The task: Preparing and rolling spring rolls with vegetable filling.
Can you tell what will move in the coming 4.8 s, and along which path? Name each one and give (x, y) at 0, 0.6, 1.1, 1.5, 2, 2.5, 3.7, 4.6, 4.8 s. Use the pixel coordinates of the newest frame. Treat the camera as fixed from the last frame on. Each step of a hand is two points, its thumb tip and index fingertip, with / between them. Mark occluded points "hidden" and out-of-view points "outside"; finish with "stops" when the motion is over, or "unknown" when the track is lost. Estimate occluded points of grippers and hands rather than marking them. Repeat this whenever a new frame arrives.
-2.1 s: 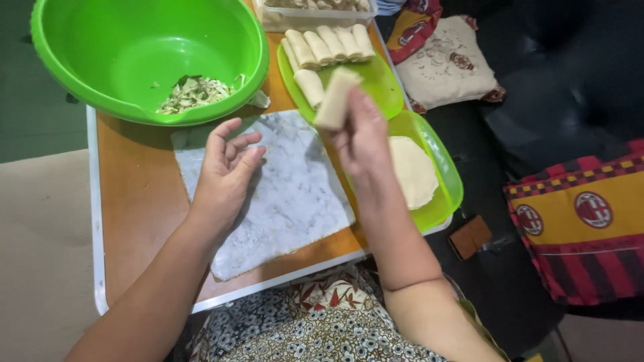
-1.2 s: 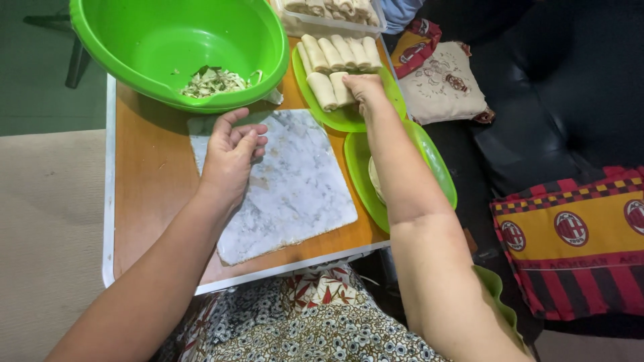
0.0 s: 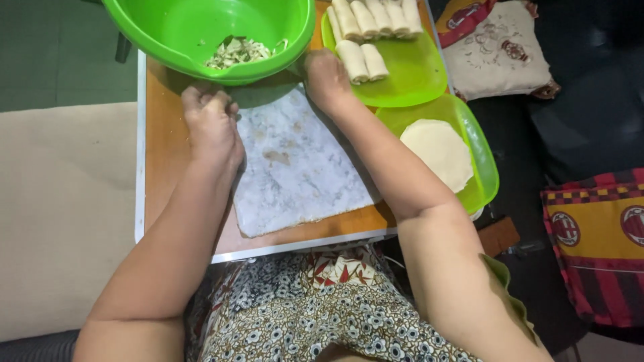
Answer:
small crumpled white tissue: (296, 69) (323, 104) (291, 88) (275, 123) (305, 116) (349, 129) (281, 99) (285, 129) (282, 146)
left hand: (225, 94)/(210, 81) (226, 93)/(212, 79) (228, 95)/(217, 79) (227, 97)/(216, 79) (229, 98)/(220, 84) (237, 148)/(228, 115) (229, 139)/(208, 114) stops
right hand: (313, 70)/(309, 68) (338, 113)/(339, 112) (302, 105)/(302, 101) (296, 121)/(292, 120) (316, 122)/(314, 116) (346, 133)/(353, 130) (291, 107)/(295, 100) (299, 126)/(302, 121) (298, 140)/(296, 134)

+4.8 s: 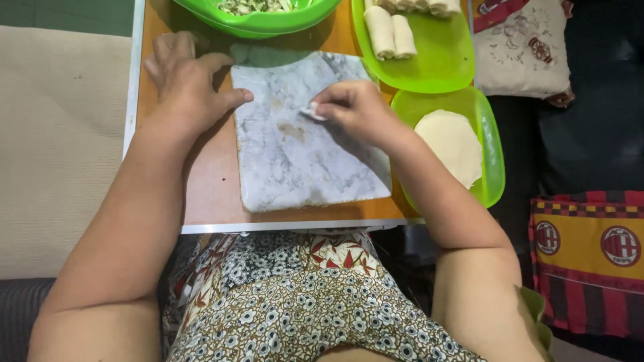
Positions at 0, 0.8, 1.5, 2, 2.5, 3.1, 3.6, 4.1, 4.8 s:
small crumpled white tissue: (313, 113) (292, 108) (326, 28) (332, 26) (339, 24) (301, 32) (226, 58) (186, 82) (130, 74)
square marble-patterned board: (307, 129) (303, 128) (309, 144) stops
left hand: (250, 99)/(230, 64) (248, 101)/(227, 66) (255, 118)/(238, 82) (191, 53)/(181, 39) (168, 39)/(166, 20) (131, 30)/outside (118, 16)/outside (64, 8)/outside (19, 12)/outside
right hand: (318, 112)/(317, 105) (300, 112)/(299, 106) (327, 28)/(331, 24) (302, 41)/(307, 19) (333, 26)/(341, 25) (299, 41)/(303, 36) (232, 64)/(237, 60) (193, 88)/(199, 87) (141, 84)/(134, 73)

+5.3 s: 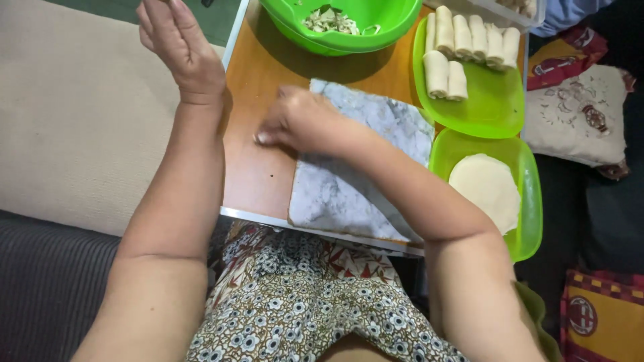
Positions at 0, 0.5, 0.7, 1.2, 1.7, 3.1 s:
small crumpled white tissue: (262, 138) (261, 114) (279, 84) (408, 107) (343, 86) (294, 79)
square marble-patterned board: (357, 165) (357, 165) (357, 165) (357, 165) (363, 155) (366, 178)
left hand: (173, 6)/outside outside (187, 2)/outside (300, 71)/(296, 62) (313, 119)/(314, 69) (277, 38)/(277, 19)
right hand: (263, 144)/(265, 137) (269, 130)/(270, 127) (284, 89)/(286, 86) (409, 110)/(415, 109) (344, 92)/(347, 88) (299, 81)/(304, 79)

